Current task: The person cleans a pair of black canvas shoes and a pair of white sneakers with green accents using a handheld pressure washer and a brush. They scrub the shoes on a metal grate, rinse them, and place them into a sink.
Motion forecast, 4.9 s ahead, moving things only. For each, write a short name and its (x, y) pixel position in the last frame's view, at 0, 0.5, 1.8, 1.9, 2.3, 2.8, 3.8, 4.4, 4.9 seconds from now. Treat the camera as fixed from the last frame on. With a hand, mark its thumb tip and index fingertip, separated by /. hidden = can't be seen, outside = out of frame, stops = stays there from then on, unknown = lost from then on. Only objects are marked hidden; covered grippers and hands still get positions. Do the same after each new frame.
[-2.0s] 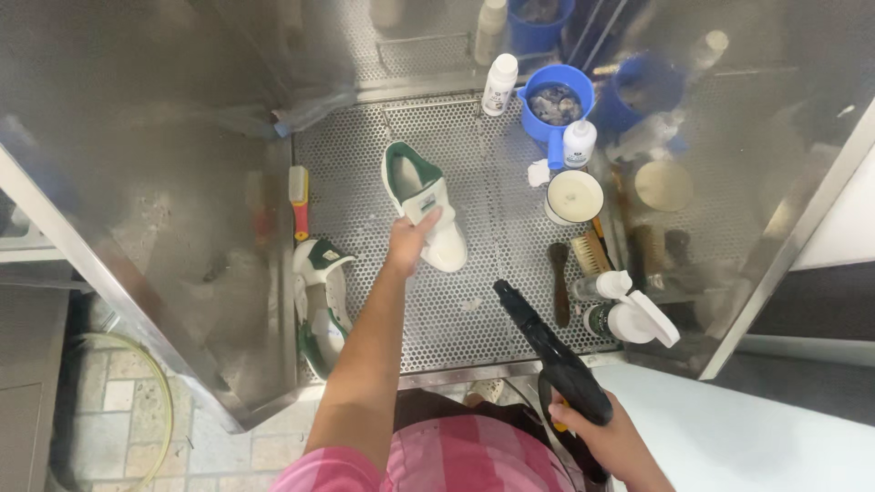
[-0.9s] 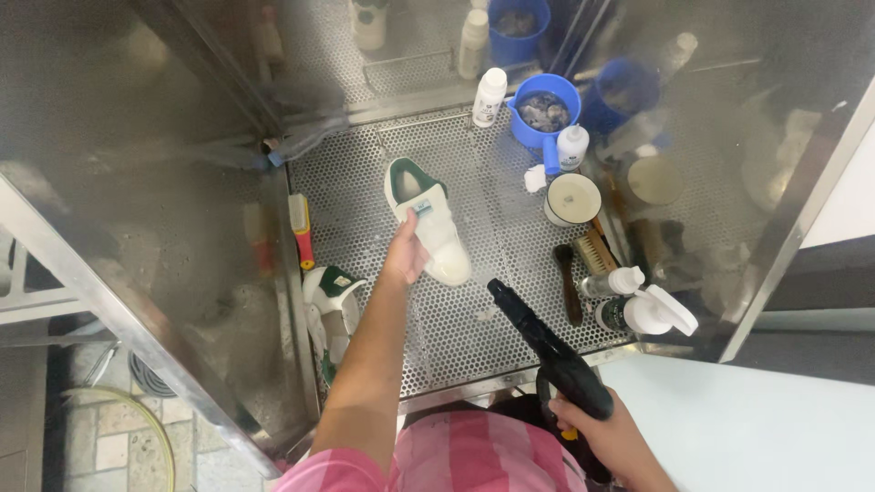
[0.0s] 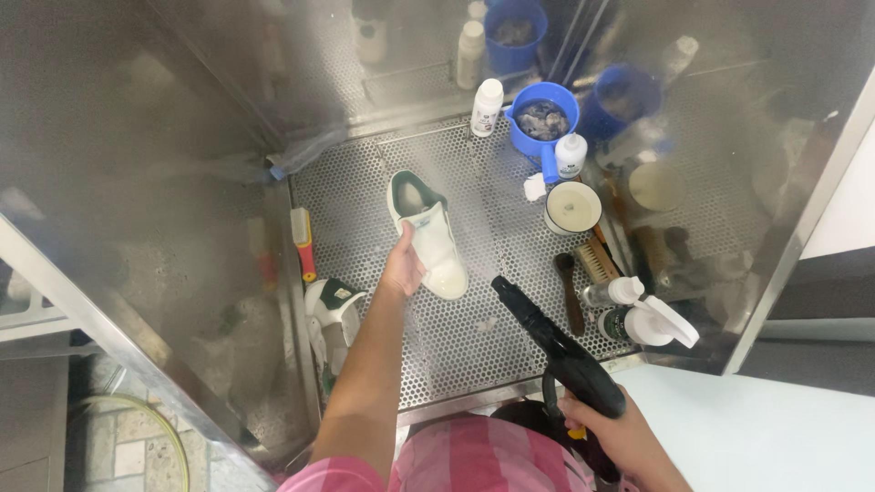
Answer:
white sneaker with green accents: (428, 236) (431, 238) (432, 237) (431, 237) (430, 237) (430, 235) (416, 208) stops
black pressure washer gun: (571, 361) (574, 357) (562, 361) (563, 361) (569, 359) (562, 367) (582, 403) (573, 390) (574, 383)
left hand: (404, 221)/(434, 219) (408, 227)/(434, 221) (366, 225)/(427, 207) (368, 224)/(428, 208) (374, 222)/(431, 211) (404, 218)/(429, 207) (442, 231)/(431, 223) (441, 224)/(433, 224) (440, 221)/(428, 226)
right hand: (565, 405)/(568, 403) (570, 402)/(573, 402) (557, 404)/(562, 401) (559, 404)/(563, 403) (564, 403)/(568, 406) (556, 407)/(561, 405) (584, 452)/(589, 443) (569, 435)/(575, 433) (569, 429)/(574, 425)

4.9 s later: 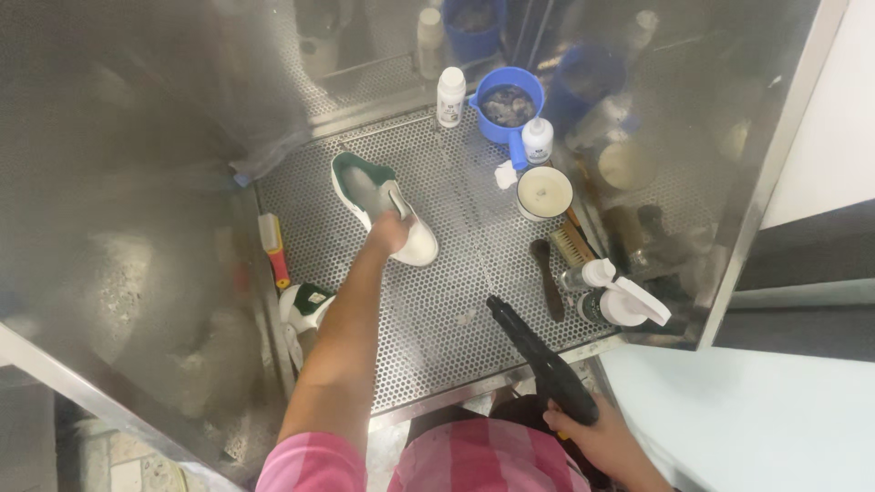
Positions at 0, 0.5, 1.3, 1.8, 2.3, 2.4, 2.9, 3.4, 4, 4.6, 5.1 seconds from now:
white sneaker with green accents: (387, 208) (404, 228) (398, 226) (401, 186) (377, 193) (384, 201) (435, 251) (434, 254) (415, 267) stops
black pressure washer gun: (552, 370) (559, 358) (555, 349) (550, 349) (549, 358) (548, 358) (556, 345) (531, 332) (480, 291) (471, 298) (473, 298)
left hand: (413, 216)/(402, 222) (401, 231)/(398, 210) (396, 245)/(383, 225) (381, 205)/(386, 201) (359, 207)/(375, 190) (373, 213)/(384, 201) (457, 269)/(455, 252) (455, 276)/(444, 246) (450, 309)/(428, 260) (421, 301)/(424, 253) (422, 300)/(427, 248)
right hand: (549, 416)/(554, 412) (557, 401)/(561, 393) (556, 391)/(561, 381) (550, 390)/(557, 381) (549, 400)/(555, 389) (550, 401)/(555, 388) (559, 387)/(560, 376) (541, 372)/(544, 361) (493, 323)/(495, 321) (478, 325)/(482, 325) (477, 325)/(481, 325)

